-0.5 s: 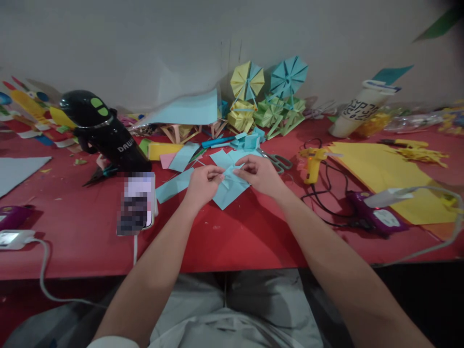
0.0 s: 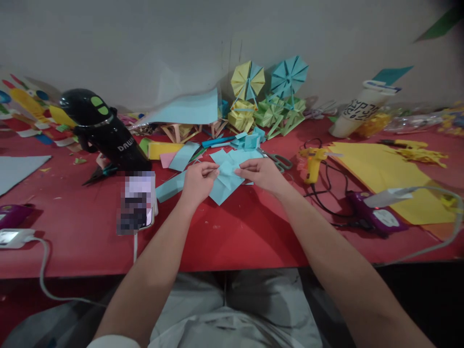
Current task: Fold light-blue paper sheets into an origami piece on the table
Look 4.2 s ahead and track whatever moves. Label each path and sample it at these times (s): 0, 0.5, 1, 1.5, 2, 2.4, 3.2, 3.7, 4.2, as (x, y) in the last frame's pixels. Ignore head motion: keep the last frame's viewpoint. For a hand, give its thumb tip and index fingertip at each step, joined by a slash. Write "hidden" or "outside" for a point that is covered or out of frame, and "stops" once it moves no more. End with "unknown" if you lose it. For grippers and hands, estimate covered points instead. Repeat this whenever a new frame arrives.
light-blue folded origami paper: (226, 181) (224, 179) (224, 178) (223, 176) (237, 176) (241, 192) (243, 195) (239, 195) (225, 166)
left hand: (220, 171)/(221, 168) (217, 169)/(217, 166) (215, 168)/(216, 165) (214, 167)/(214, 163) (227, 179)/(229, 167) (227, 186)/(234, 175) (237, 183)/(234, 182) (235, 181)/(232, 184) (213, 162)/(210, 162)
right hand: (231, 173)/(236, 172) (232, 174)/(236, 179) (232, 174)/(240, 179) (234, 173)/(240, 179) (239, 163)/(242, 168) (233, 177)/(235, 180) (235, 179)/(237, 181) (235, 182)/(233, 180) (254, 154)/(248, 154)

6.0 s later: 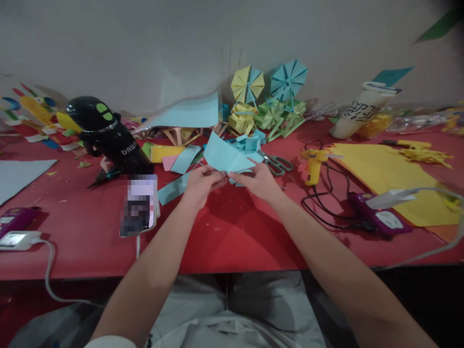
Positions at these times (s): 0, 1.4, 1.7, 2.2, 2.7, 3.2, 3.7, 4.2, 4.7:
left hand: (228, 172)/(220, 173) (224, 175)/(224, 170) (228, 177)/(225, 175) (230, 178)/(226, 175) (228, 179)/(226, 174) (227, 175)/(222, 174) (229, 176)/(224, 174) (234, 179)/(223, 176) (229, 189)/(224, 181)
right hand: (228, 174)/(230, 171) (228, 179)/(231, 177) (228, 175)/(234, 179) (231, 180)/(235, 180) (229, 178)/(234, 180) (230, 179)/(231, 179) (229, 175)/(240, 179) (229, 175)/(239, 169) (235, 170)/(240, 170)

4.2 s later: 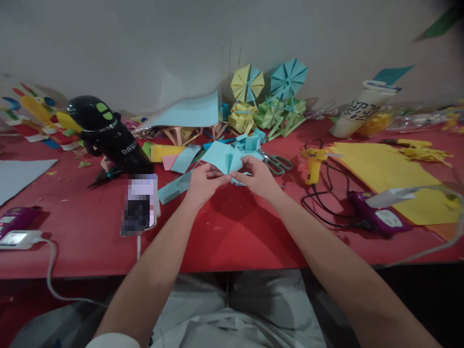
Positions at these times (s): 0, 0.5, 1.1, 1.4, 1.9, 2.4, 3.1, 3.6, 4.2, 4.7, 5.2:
light-blue folded origami paper: (224, 159) (226, 166) (229, 190) (229, 192) (229, 193) (225, 188) (226, 179) stops
left hand: (234, 178)/(223, 175) (229, 188)/(224, 181) (234, 187)/(229, 179) (234, 186)/(230, 181) (233, 183)/(231, 182) (227, 174)/(225, 173) (223, 168)/(221, 167) (223, 173)/(223, 167) (232, 178)/(228, 174) (234, 178)/(228, 173) (228, 175)/(223, 173)
right hand: (229, 174)/(239, 168) (235, 169)/(240, 169) (233, 183)/(233, 183) (232, 186)/(233, 185) (232, 188)/(233, 185) (229, 181)/(234, 179) (230, 172)/(237, 163) (236, 167)/(239, 169) (233, 171)/(234, 171) (231, 178)/(235, 178) (235, 174)/(239, 175)

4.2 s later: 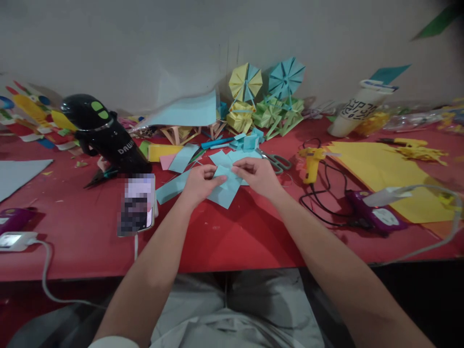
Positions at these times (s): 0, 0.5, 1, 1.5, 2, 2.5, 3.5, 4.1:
light-blue folded origami paper: (228, 184) (225, 182) (226, 181) (226, 189) (227, 186) (232, 167) (226, 170) (226, 171)
left hand: (230, 178)/(226, 173) (232, 178)/(226, 173) (226, 175)/(221, 173) (229, 174)/(225, 177) (222, 166)/(221, 175) (217, 157)/(220, 166) (217, 175)/(212, 168) (219, 175)/(217, 171)
right hand: (231, 171)/(232, 171) (229, 178)/(233, 177) (232, 174)/(237, 174) (232, 181)/(238, 182) (234, 175)/(239, 178) (229, 172)/(227, 174) (237, 170)/(239, 164) (233, 171)/(239, 171)

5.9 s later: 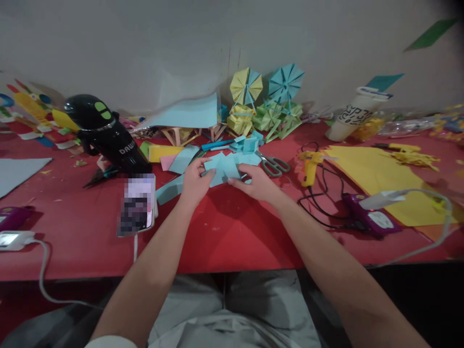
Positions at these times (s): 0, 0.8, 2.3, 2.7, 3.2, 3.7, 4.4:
light-blue folded origami paper: (223, 169) (224, 169) (230, 177) (229, 177) (230, 170) stops
left hand: (217, 171)/(214, 162) (220, 171)/(222, 163) (222, 174)/(227, 168) (221, 173)/(227, 169) (218, 168)/(222, 163) stops
right hand: (229, 180)/(237, 183) (231, 178)/(220, 174) (230, 178)/(246, 182) (231, 186)/(253, 183) (235, 174)/(240, 157) (236, 168)/(242, 151) (235, 168)/(240, 153)

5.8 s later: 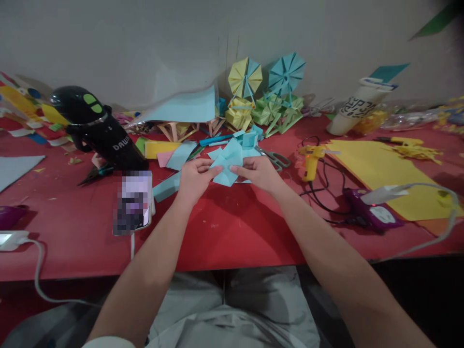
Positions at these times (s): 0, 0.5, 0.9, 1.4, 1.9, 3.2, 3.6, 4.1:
light-blue folded origami paper: (228, 162) (228, 161) (230, 157) (224, 171) (224, 171) (229, 175) stops
left hand: (225, 168)/(217, 163) (221, 167)/(215, 163) (225, 170)/(220, 169) (224, 167)/(222, 169) (225, 175)/(222, 167) (231, 173)/(228, 168) (228, 170)/(227, 167) (226, 170)/(225, 165)

